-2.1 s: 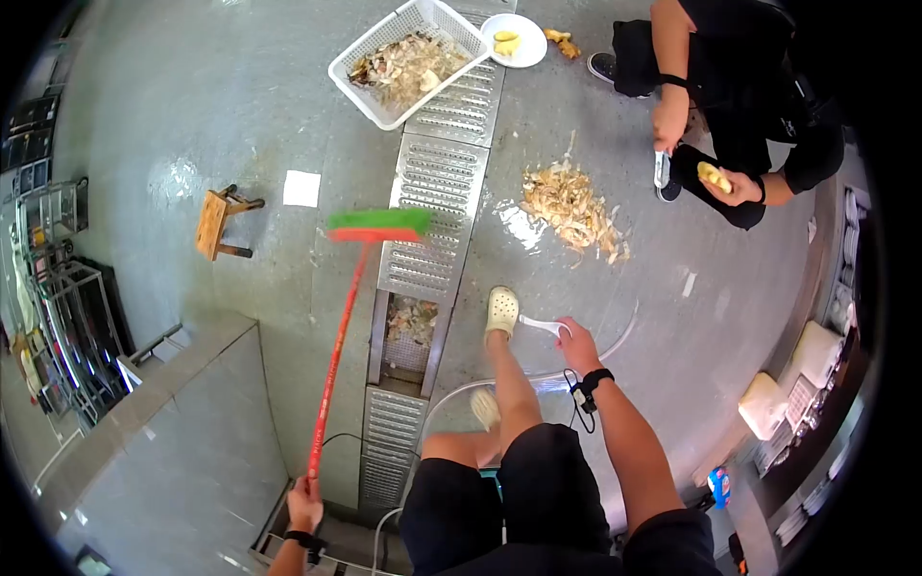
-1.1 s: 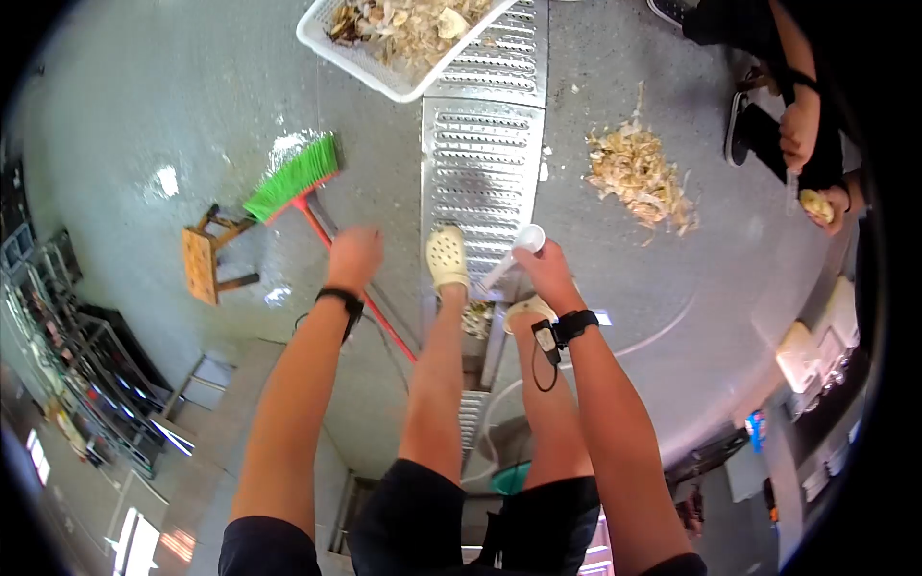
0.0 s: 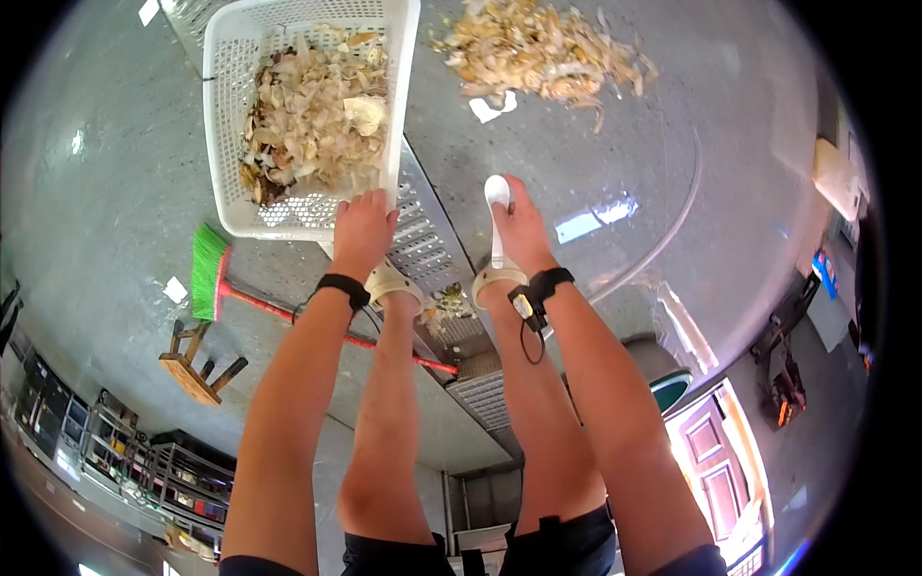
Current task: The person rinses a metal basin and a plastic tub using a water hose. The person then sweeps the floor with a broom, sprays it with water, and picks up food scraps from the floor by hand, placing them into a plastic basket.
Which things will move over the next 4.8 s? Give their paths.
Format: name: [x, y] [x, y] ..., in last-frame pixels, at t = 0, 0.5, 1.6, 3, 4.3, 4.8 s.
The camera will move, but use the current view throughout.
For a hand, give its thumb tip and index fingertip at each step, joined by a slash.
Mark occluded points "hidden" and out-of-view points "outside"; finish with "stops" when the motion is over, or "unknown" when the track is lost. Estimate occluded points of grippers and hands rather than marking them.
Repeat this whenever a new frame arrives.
white plastic basket: [310, 118] [418, 118] [379, 61] stops
white plastic spoon: [497, 213] [597, 231] hidden hidden hidden hidden
pile of vegetable peel scraps: [540, 52] [540, 52] [540, 52] [523, 94] [563, 39] [522, 78]
left hand: [393, 212]/[381, 202] [511, 251]/[506, 251] [541, 238]/[532, 237] [548, 60]/[536, 68] [549, 44]/[538, 28] [532, 54]/[526, 44]
right hand: [498, 204]/[505, 181] [601, 244]/[599, 242] [615, 290]/[614, 288] [570, 63]/[548, 72] [629, 70]/[634, 66] [579, 53]/[580, 41]

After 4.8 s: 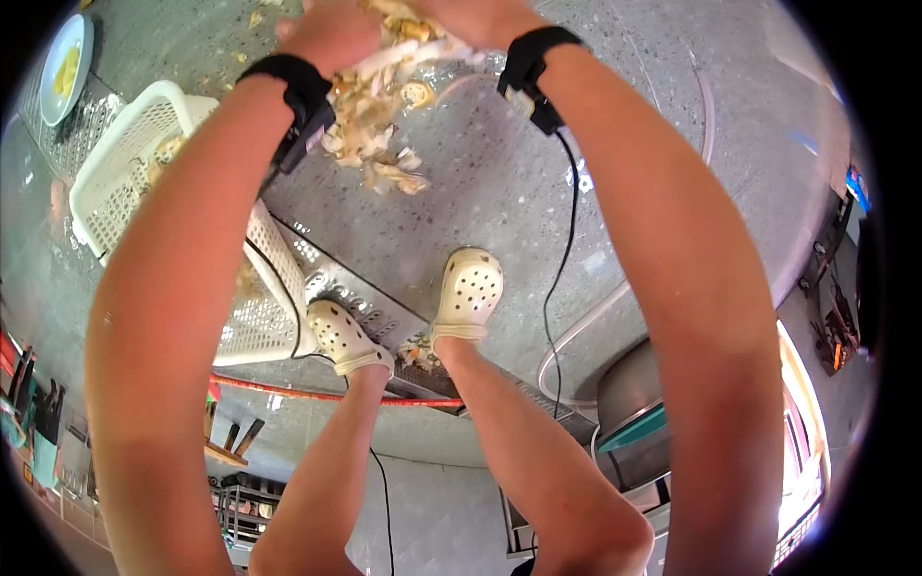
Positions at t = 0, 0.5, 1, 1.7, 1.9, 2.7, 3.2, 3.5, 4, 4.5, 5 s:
pile of vegetable peel scraps: [386, 72] [372, 168] [318, 125] [344, 162] [344, 162] [360, 183] [341, 180] [273, 224] [356, 222] [391, 222] [384, 203]
left hand: [364, 39]/[358, 27] [347, 99]/[340, 93] [267, 139]/[284, 133] [258, 72]/[246, 59] outside [346, 199]/[318, 158] [332, 179]/[342, 175] [261, 246]/[274, 244] [167, 312]/[153, 281] [356, 168]/[345, 125] [378, 224]/[362, 205]
right hand: [419, 2]/outside [361, 119]/[358, 117] [305, 172]/[301, 185] [428, 62]/[445, 42] outside [407, 189]/[377, 144] [348, 208]/[345, 169] [280, 290]/[274, 229] [297, 270]/[296, 232] [443, 231]/[435, 188] [398, 250]/[401, 209]

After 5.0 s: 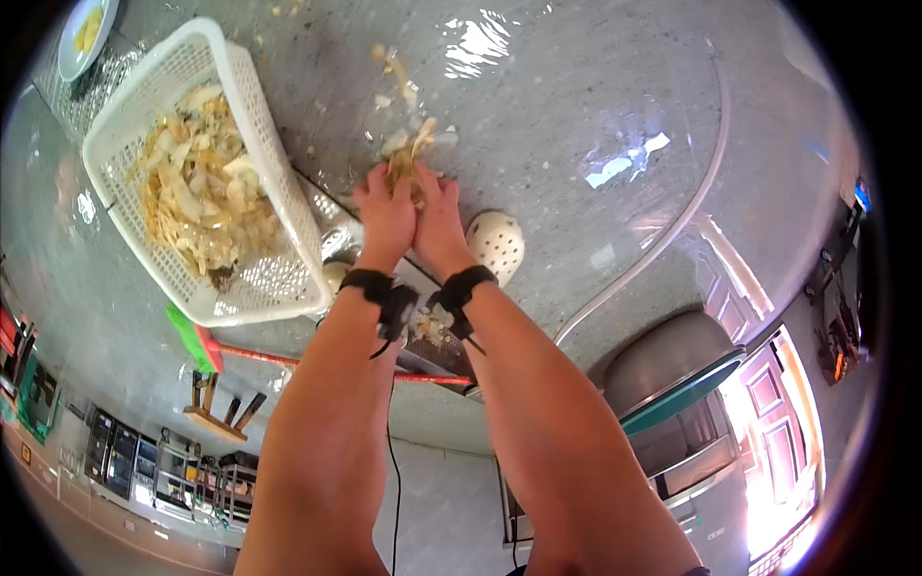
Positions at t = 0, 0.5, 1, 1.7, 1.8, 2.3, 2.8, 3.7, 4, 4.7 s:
pile of vegetable peel scraps: [408, 161] [398, 175] [207, 181] stops
left hand: [404, 177]/[386, 159] [378, 205]/[372, 191] [236, 292]/[235, 269] [394, 187]/[379, 173] [394, 186]/[388, 175] [325, 285]/[326, 263] [367, 238]/[358, 212] [394, 174]/[392, 164] [394, 180]/[392, 175] [396, 188]/[390, 175]
right hand: [422, 204]/[428, 164] [385, 244]/[384, 207] [351, 121]/[347, 103] [406, 181]/[390, 157] [404, 185]/[391, 160] [341, 286]/[323, 252] [431, 192]/[447, 165] [381, 77]/[369, 66] [390, 87]/[386, 73] [435, 122]/[433, 114]

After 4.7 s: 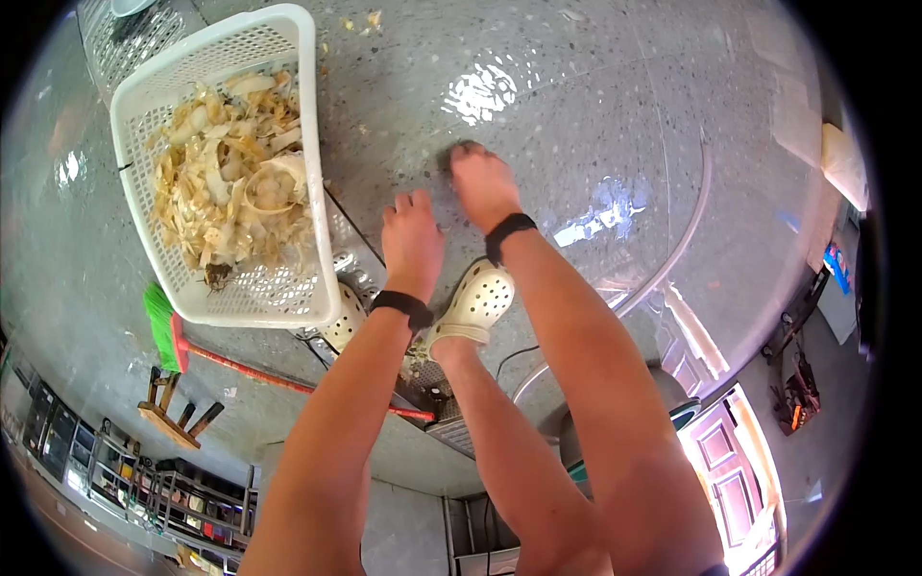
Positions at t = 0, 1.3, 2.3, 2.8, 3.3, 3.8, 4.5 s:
left hand: [423, 222]/[421, 210] [320, 128]/[323, 104] [436, 192]/[442, 181] [189, 252]/[182, 233] [250, 264]/[229, 228] [219, 305]/[219, 300] [421, 165]/[422, 150]
right hand: [466, 171]/[466, 162] [570, 22]/[573, 8] [484, 204]/[486, 200] [226, 240]/[221, 224] [241, 250]/[242, 234] [226, 241]/[224, 229] [539, 247]/[536, 243]

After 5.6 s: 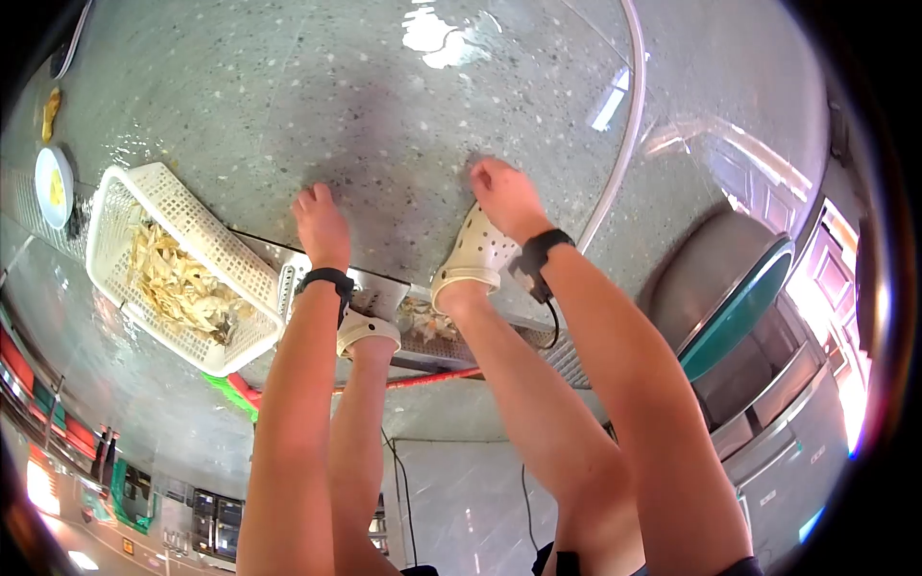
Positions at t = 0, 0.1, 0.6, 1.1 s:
translucent water hose: [612, 187] [612, 187] [612, 187] [628, 144]
left hand: [323, 205]/[323, 193] [323, 203]/[324, 192] [338, 233]/[336, 226] [336, 202]/[335, 194]
right hand: [480, 180]/[480, 178] [479, 185]/[478, 183] [433, 218]/[432, 201] [615, 110]/[651, 109]

